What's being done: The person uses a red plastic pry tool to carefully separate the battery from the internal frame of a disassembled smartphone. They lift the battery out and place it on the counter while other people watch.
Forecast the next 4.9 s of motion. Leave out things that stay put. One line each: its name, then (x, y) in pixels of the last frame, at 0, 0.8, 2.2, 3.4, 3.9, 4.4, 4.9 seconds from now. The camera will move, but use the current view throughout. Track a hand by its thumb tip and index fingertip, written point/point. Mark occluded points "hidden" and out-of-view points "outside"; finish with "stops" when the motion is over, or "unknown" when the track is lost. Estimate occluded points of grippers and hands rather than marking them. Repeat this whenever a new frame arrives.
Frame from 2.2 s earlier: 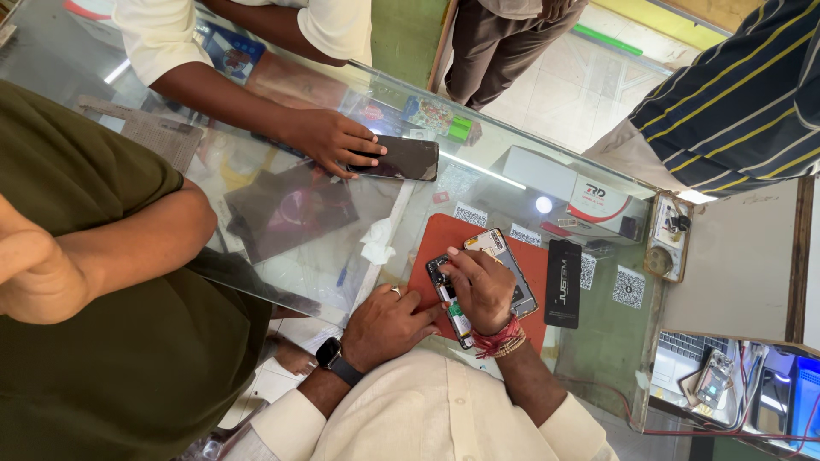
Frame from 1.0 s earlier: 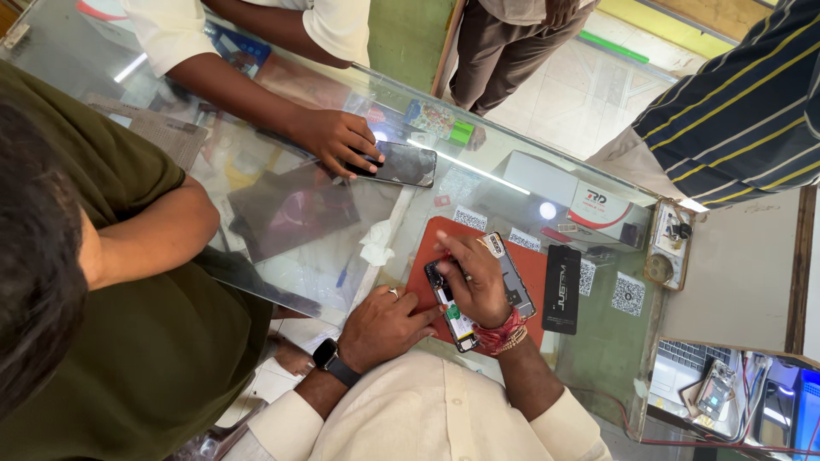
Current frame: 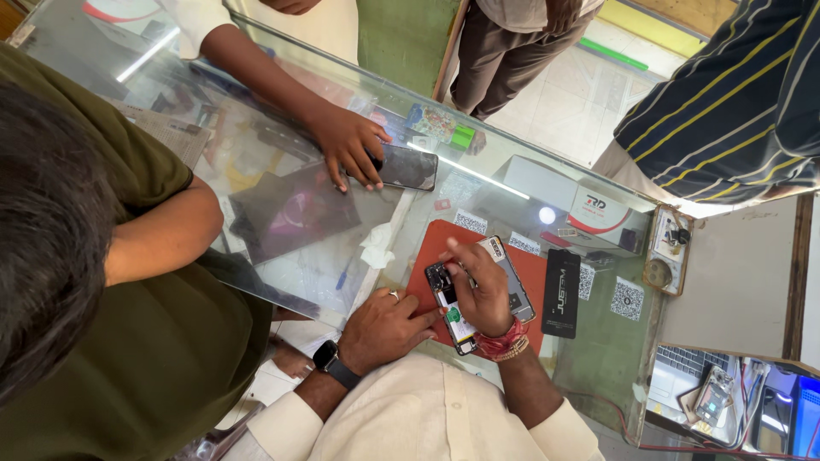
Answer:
red-handled screwdriver: hidden hidden (543, 294) (451, 263) (448, 262) (445, 261) hidden
right hand: (453, 266)/(449, 237) (441, 268)/(447, 238) (534, 295)/(538, 286) (449, 265)/(459, 239) (436, 270)/(441, 248) (445, 262)/(441, 240) (447, 260)/(435, 242)

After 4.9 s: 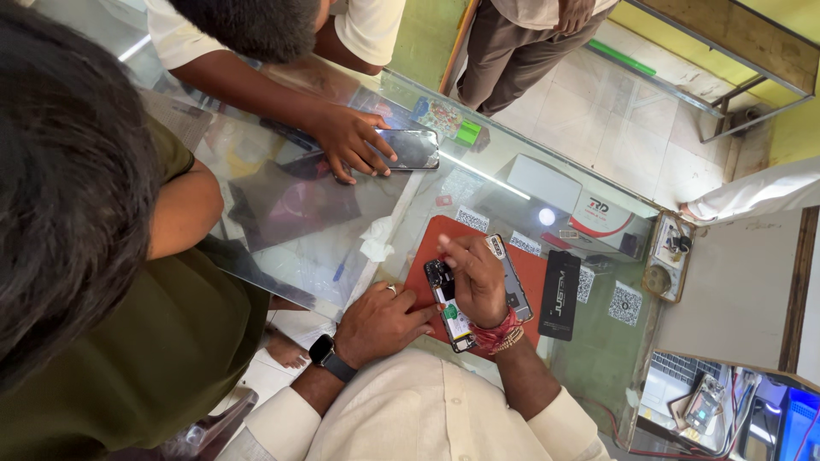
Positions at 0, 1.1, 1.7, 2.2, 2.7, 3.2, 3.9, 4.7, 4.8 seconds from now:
red-handled screwdriver: hidden hidden (532, 275) (540, 295) (493, 279) (443, 267) (432, 270) hidden hidden
right hand: (450, 256)/(440, 237) (432, 264)/(435, 233) (520, 278)/(529, 258) (531, 295)/(533, 288) (479, 283)/(488, 264) (441, 269)/(454, 242) (431, 266)/(425, 241) (426, 265)/(421, 243) (433, 261)/(423, 235)

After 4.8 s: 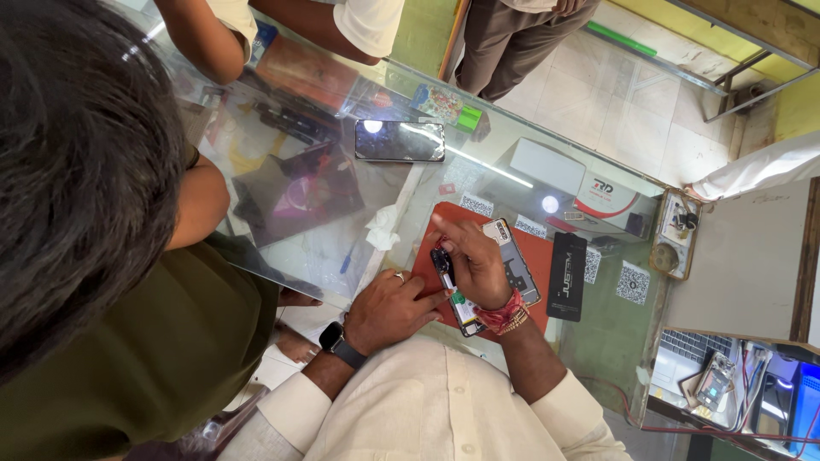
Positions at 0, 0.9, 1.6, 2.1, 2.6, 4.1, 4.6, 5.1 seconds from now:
red-handled screwdriver: hidden hidden hidden hidden hidden (535, 285) (482, 282) (474, 282)
left hand: (438, 321)/(444, 298) (438, 322)/(443, 300) (438, 322)/(441, 301) (436, 327)/(442, 305) (439, 322)/(440, 304) (467, 286)/(463, 266) (464, 272)/(461, 259) (459, 266)/(457, 259)
right hand: (444, 242)/(433, 216) (444, 250)/(436, 220) (436, 258)/(441, 228) (442, 258)/(438, 226) (439, 250)/(443, 218) (522, 287)/(524, 283) (487, 286)/(488, 260) (482, 274)/(481, 259)

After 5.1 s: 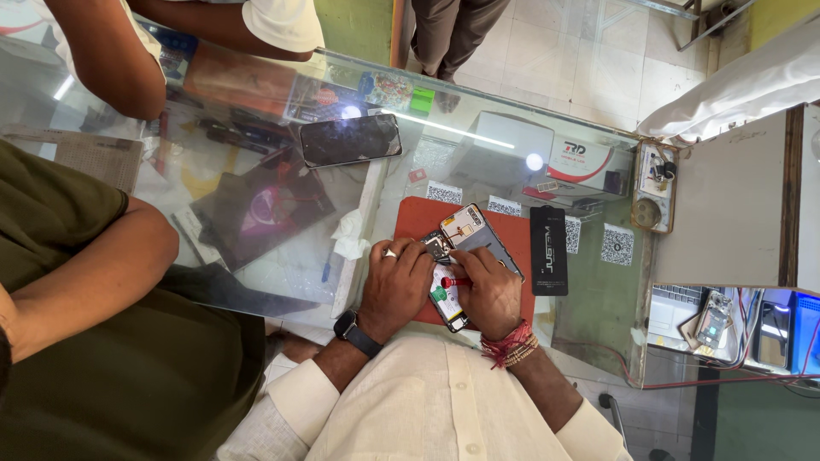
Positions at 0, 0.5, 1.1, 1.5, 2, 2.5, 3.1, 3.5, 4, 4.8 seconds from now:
red-handled screwdriver: (450, 280) (454, 265) (446, 259) (449, 254) (487, 262) (469, 287) (467, 285) (466, 286) (469, 283) (486, 287)
left hand: (432, 266)/(428, 259) (432, 268)/(429, 259) (428, 271)/(425, 261) (427, 273)/(425, 263) (431, 274)/(428, 262) (432, 276)/(432, 262) (431, 276)/(432, 262) (437, 280)/(432, 261) (442, 263)/(448, 248) (446, 261)/(450, 249)
right hand: (457, 270)/(453, 255) (462, 261)/(456, 248) (455, 260)/(450, 248) (455, 257)/(453, 245) (476, 262)/(480, 252) (456, 278)/(469, 276) (452, 275)/(465, 271) (453, 275)/(466, 274) (455, 275)/(469, 273) (470, 277)/(486, 278)

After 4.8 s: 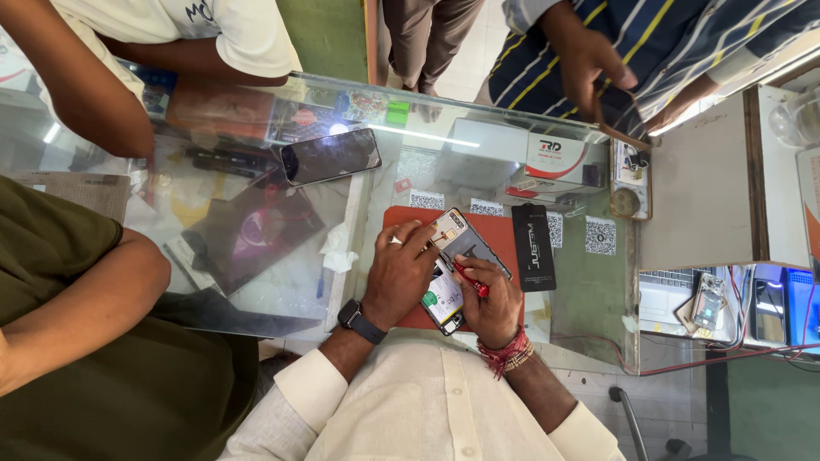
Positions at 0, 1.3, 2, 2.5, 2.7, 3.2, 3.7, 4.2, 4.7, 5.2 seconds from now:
red-handled screwdriver: (471, 282) (523, 281) (533, 289) (507, 296) (489, 298) (440, 297) (468, 292) (521, 261) (498, 283) (600, 265)
black motherboard cover plate: (418, 257) (418, 257) (418, 257) (418, 257) (418, 257) (420, 266) (463, 263) (489, 264) (484, 261) (495, 265)
left hand: (432, 260)/(436, 249) (464, 261)/(464, 256) outside outside (442, 348)/(434, 305) (416, 294)/(404, 262) (403, 286)/(401, 270) (395, 317)/(394, 296) (396, 315)/(392, 308) (389, 293)/(387, 285)
right hand: (456, 274)/(471, 273) (508, 269)/(525, 271) (536, 286)/(530, 275) (504, 286)/(508, 277) (488, 293)/(489, 279) (440, 284)/(442, 269) (454, 287)/(457, 282) (508, 256)/(509, 251) (501, 276)/(486, 256) (570, 252)/(626, 186)

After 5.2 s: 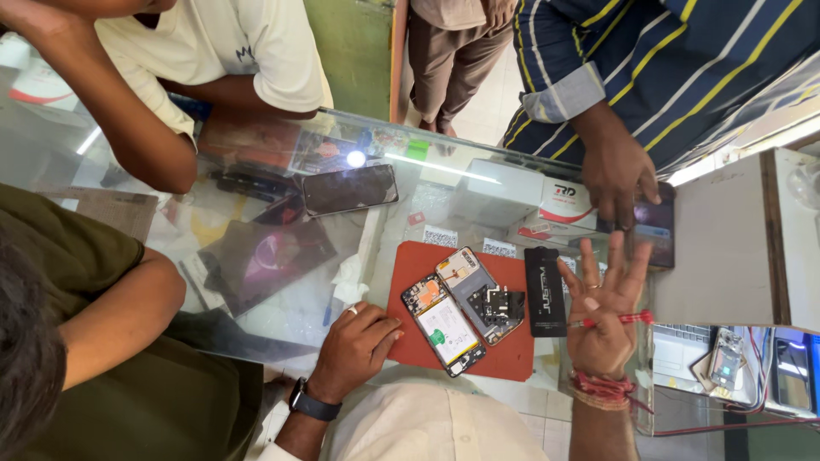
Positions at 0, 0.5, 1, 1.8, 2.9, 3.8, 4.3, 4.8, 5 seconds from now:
red-handled screwdriver: (618, 319) (618, 336) (671, 378) (521, 332) (454, 278) (447, 283) (464, 277) (448, 298) (438, 294)
left hand: (398, 332)/(396, 323) (400, 337)/(396, 332) (398, 326)/(391, 321) (396, 338)/(392, 333) (402, 335)/(398, 303) (402, 334)/(398, 300) (401, 335)/(397, 300) (404, 348)/(404, 317) (405, 352)/(407, 323)
right hand: (586, 303)/(645, 240) (572, 332)/(595, 261) (620, 360)/(704, 286) (513, 334)/(494, 313) (442, 286)/(451, 277) (439, 286)/(452, 289) (459, 282)/(464, 278) (455, 299)/(448, 281) (448, 297)/(438, 283)

